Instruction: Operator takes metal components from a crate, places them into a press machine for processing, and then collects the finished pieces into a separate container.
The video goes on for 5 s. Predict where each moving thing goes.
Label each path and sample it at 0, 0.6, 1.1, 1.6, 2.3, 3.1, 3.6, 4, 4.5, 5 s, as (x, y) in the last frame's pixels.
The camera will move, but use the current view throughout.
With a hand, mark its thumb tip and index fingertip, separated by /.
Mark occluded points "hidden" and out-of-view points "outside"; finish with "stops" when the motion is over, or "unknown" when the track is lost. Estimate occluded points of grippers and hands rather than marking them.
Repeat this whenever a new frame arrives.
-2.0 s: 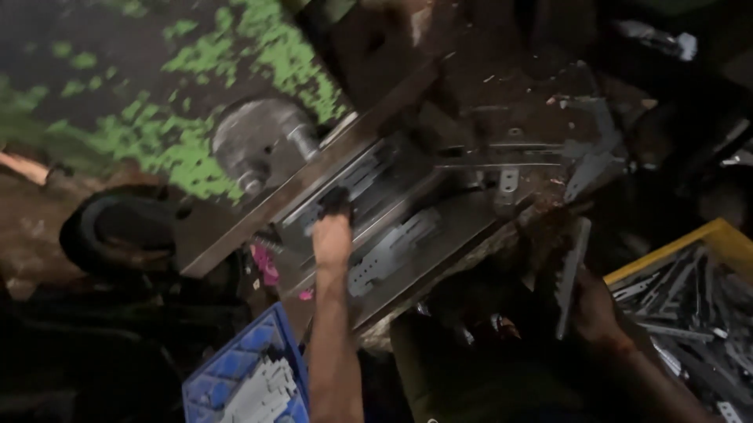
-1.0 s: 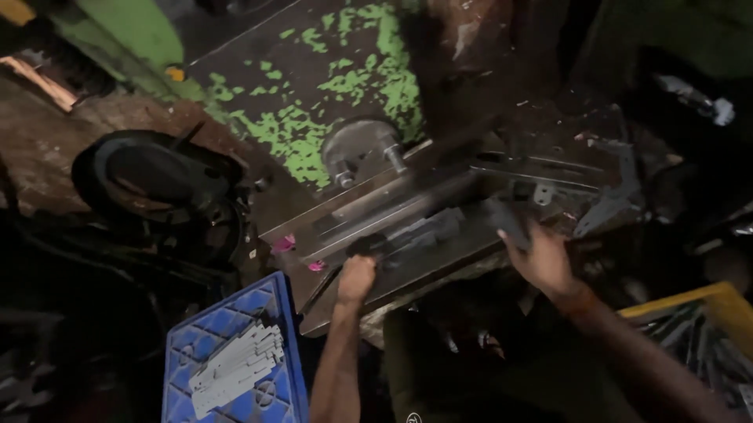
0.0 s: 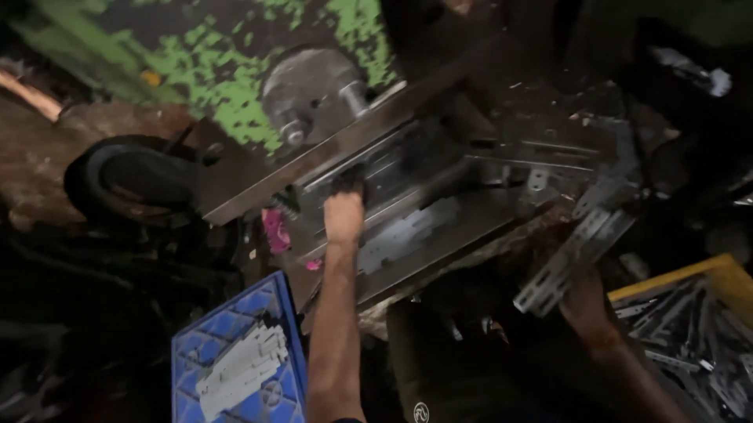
perforated grey metal strips: (573, 262) (557, 279) (514, 240) (359, 216) (584, 301) (561, 312) (499, 242) (379, 220) (499, 274) hidden
perforated grey metal strip: hidden hidden (423, 231) (386, 246) (375, 174) (371, 169) (370, 178) (369, 185) hidden hidden
left hand: (358, 201)/(358, 178) (384, 254)/(379, 235) (388, 267)/(389, 249) (376, 269)/(380, 260) (367, 197)/(372, 174) (399, 245)/(388, 238) (400, 251)/(389, 241) (397, 253)/(388, 248) (417, 260)/(410, 257) (424, 268)/(415, 256)
right hand: (567, 273)/(563, 256) (563, 269)/(545, 267) (509, 237)/(515, 223) (375, 217)/(369, 206) (590, 296)/(575, 288) (555, 328)/(549, 311) (491, 249)/(503, 230) (397, 221)/(391, 205) (526, 294)/(534, 270) outside

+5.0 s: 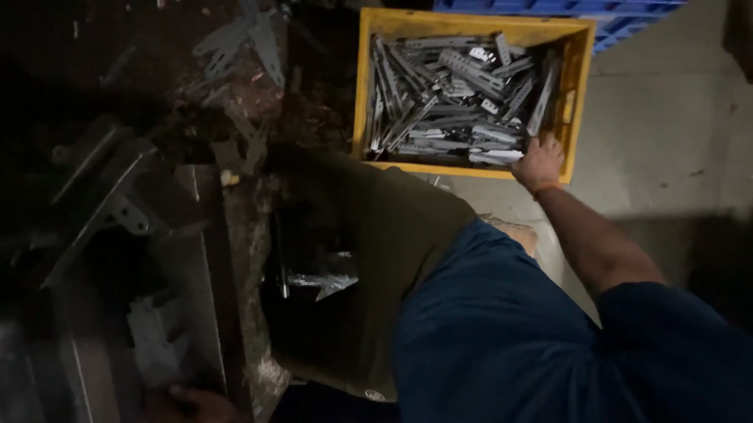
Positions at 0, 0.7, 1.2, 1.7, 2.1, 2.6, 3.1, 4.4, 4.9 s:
perforated grey metal strip: hidden (152, 420) outside outside outside outside (154, 360) (158, 285) outside
perforated grey metal strip: hidden hidden hidden hidden (149, 395) outside outside hidden outside
perforated grey metal strip: hidden hidden hidden hidden hidden hidden hidden (121, 394) (163, 420)
left hand: (183, 389)/(163, 395) outside outside outside outside outside outside outside outside
right hand: (512, 160)/(533, 139) (280, 278)/(263, 263) (302, 281)/(288, 264) (302, 279)/(289, 266) (278, 256)/(272, 245) outside (154, 421)/(131, 406) (179, 345)/(149, 327) outside

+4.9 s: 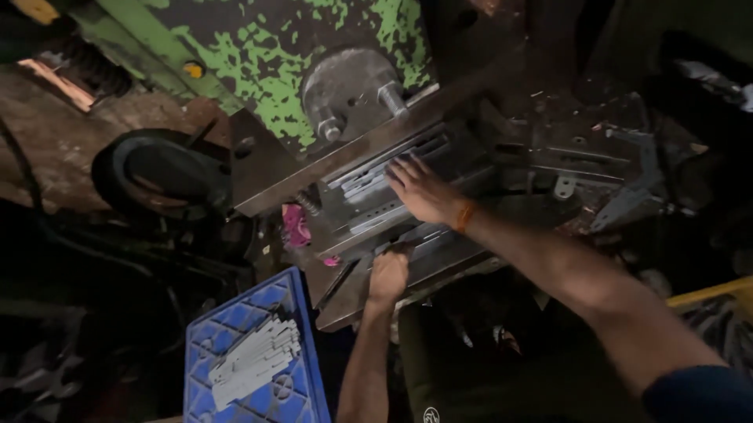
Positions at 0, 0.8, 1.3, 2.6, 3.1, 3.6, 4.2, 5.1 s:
perforated grey metal strip: (394, 215) (569, 334) (507, 285) (512, 232) (549, 325) (523, 275) (402, 244) outside
perforated grey metal strip: (418, 241) (407, 175) (345, 182) hidden hidden hidden hidden hidden
perforated grey metal strip: hidden hidden hidden (380, 198) (406, 180) (402, 190) (398, 201) hidden
left hand: (404, 260)/(406, 258) (408, 201)/(407, 191) (387, 257)/(380, 236) (371, 226)/(371, 206) (429, 223)/(420, 219) (398, 236)/(389, 224) (420, 274)/(409, 263) (452, 258)/(435, 253)
right hand: (406, 196)/(387, 175) (575, 323)/(560, 315) (524, 276)/(513, 273) (506, 266)/(504, 239) (558, 320)/(544, 313) (530, 280)/(533, 276) (430, 242)/(423, 223) outside

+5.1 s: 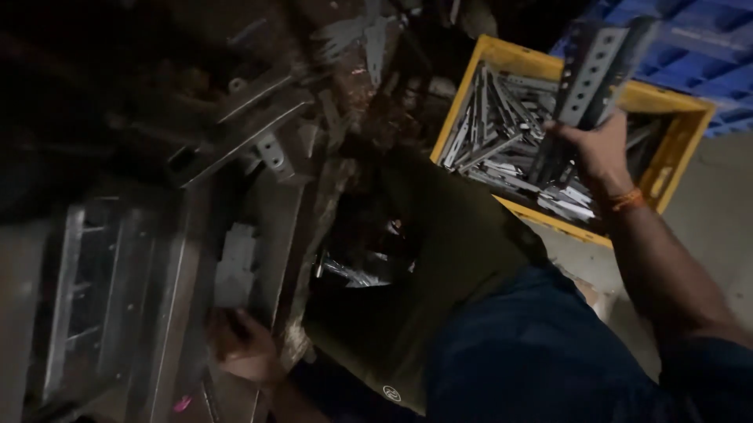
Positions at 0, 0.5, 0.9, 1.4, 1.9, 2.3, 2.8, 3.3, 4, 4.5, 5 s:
perforated grey metal strip: hidden hidden hidden (126, 378) (80, 364) (80, 364) (76, 364) (73, 364) (379, 195) (357, 209) (235, 205)
perforated grey metal strip: hidden hidden hidden hidden hidden (218, 314) (215, 307) (200, 355) (65, 376) (63, 396) (63, 396)
left hand: (236, 310)/(221, 322) (243, 324)/(229, 325) (245, 359)/(229, 351) outside/(115, 419) (153, 385)/(125, 387) (230, 356)/(210, 354) (232, 350)/(226, 353) (226, 367)/(226, 363) (97, 392)/(73, 388) (221, 343)/(218, 341) unknown
right hand: (541, 129)/(555, 113) (482, 171)/(494, 164) (409, 194)/(414, 178) (360, 252)/(354, 236) (358, 254)/(351, 240) (362, 247)/(356, 233) (273, 271)/(260, 255) (110, 421)/(39, 408) (361, 197)/(358, 206) (336, 212)/(342, 220) (250, 225)/(237, 204)

